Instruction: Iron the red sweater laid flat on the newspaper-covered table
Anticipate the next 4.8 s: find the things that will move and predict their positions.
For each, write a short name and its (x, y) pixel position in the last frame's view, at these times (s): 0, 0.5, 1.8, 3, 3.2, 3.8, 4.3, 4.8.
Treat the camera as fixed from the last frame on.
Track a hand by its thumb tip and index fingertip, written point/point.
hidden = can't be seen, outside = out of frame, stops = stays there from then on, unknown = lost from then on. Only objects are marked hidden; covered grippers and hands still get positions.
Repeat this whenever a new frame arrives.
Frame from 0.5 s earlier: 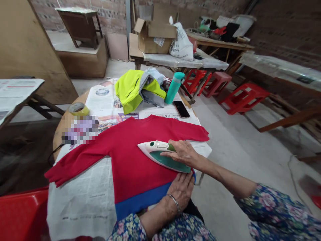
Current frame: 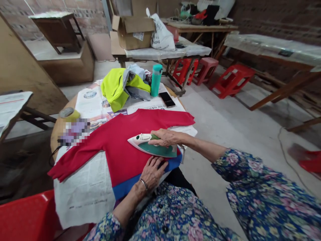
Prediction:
white and teal clothes iron: (153, 145) (152, 140) (163, 125) (150, 117) (143, 130) (151, 153) (151, 121) (153, 151)
left hand: (161, 169)/(168, 162) (160, 171)/(168, 162) (160, 162)/(160, 154) (177, 171)/(179, 156) (174, 168)/(179, 159) (178, 176)/(183, 166) (177, 177)/(178, 169) (138, 128)/(135, 126)
right hand: (146, 144)/(151, 142) (142, 130)/(148, 135) (156, 112)/(161, 115) (141, 110)/(144, 112) (134, 126)/(138, 125) (151, 155)/(149, 150) (144, 118)/(146, 116) (155, 160)/(153, 155)

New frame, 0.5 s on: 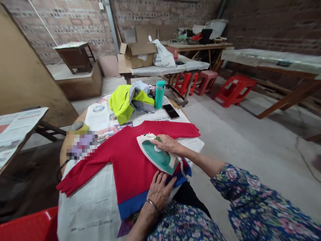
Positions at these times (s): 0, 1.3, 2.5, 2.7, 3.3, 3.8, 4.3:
white and teal clothes iron: (158, 153) (168, 136) (155, 129) (149, 142) (158, 166) (157, 132) (159, 164)
left hand: (168, 187)/(176, 177) (167, 176)/(166, 167) (186, 187)/(187, 170) (183, 183)/(187, 173) (188, 193)/(193, 182) (187, 195)/(188, 184) (143, 139)/(140, 137)
right hand: (148, 142)/(154, 147) (161, 124)/(166, 126) (147, 122)/(150, 124) (140, 138)/(144, 137) (158, 169)/(156, 163) (150, 129)/(151, 127) (162, 174)/(160, 168)

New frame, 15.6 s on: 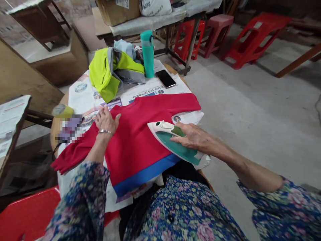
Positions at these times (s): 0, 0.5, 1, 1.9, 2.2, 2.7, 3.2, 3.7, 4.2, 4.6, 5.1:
white and teal clothes iron: (177, 142) (169, 140) (167, 140) (179, 119) (168, 110) (201, 107) (153, 106) (199, 106) (168, 116) (137, 122) (161, 162)
left hand: (118, 115)/(108, 109) (116, 108)/(114, 108) (136, 102)/(134, 100) (157, 133)/(158, 121) (167, 146)/(169, 131) (167, 146)/(170, 134) (179, 151)/(183, 138) (181, 150)/(184, 137) (146, 152)/(140, 140) (134, 173)/(129, 161) (129, 176)/(125, 162)
right hand: (171, 139)/(171, 132) (166, 144)/(162, 135) (166, 146)/(162, 143) (175, 119)/(184, 119) (161, 107)/(167, 108) (192, 96)/(199, 104) (143, 100)/(150, 101) (189, 94)/(199, 102) (158, 107)/(168, 112) (123, 118)/(133, 120) (157, 161)/(166, 156)

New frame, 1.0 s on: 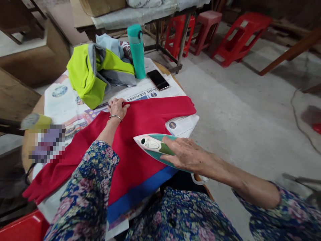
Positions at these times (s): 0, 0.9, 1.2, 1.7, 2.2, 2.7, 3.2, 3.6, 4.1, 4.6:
white and teal clothes iron: (163, 150) (175, 126) (162, 117) (196, 112) (146, 112) (194, 111) (163, 125) (129, 132) (158, 177) (132, 142)
left hand: (127, 106)/(125, 103) (151, 139)/(151, 125) (163, 152)/(164, 136) (162, 152)/(165, 139) (175, 156)/(178, 142) (177, 156)/(179, 141) (141, 160)/(134, 148) (129, 186)/(123, 173) (124, 189)/(118, 175) (136, 193)/(141, 183)
right hand: (162, 157)/(157, 153) (170, 127)/(180, 126) (154, 113)/(161, 114) (187, 100)/(194, 108) (134, 106)/(143, 106) (183, 98)/(194, 106) (152, 116)/(163, 121) (112, 128)/(124, 130) (154, 176)/(163, 171) (119, 144)/(128, 143)

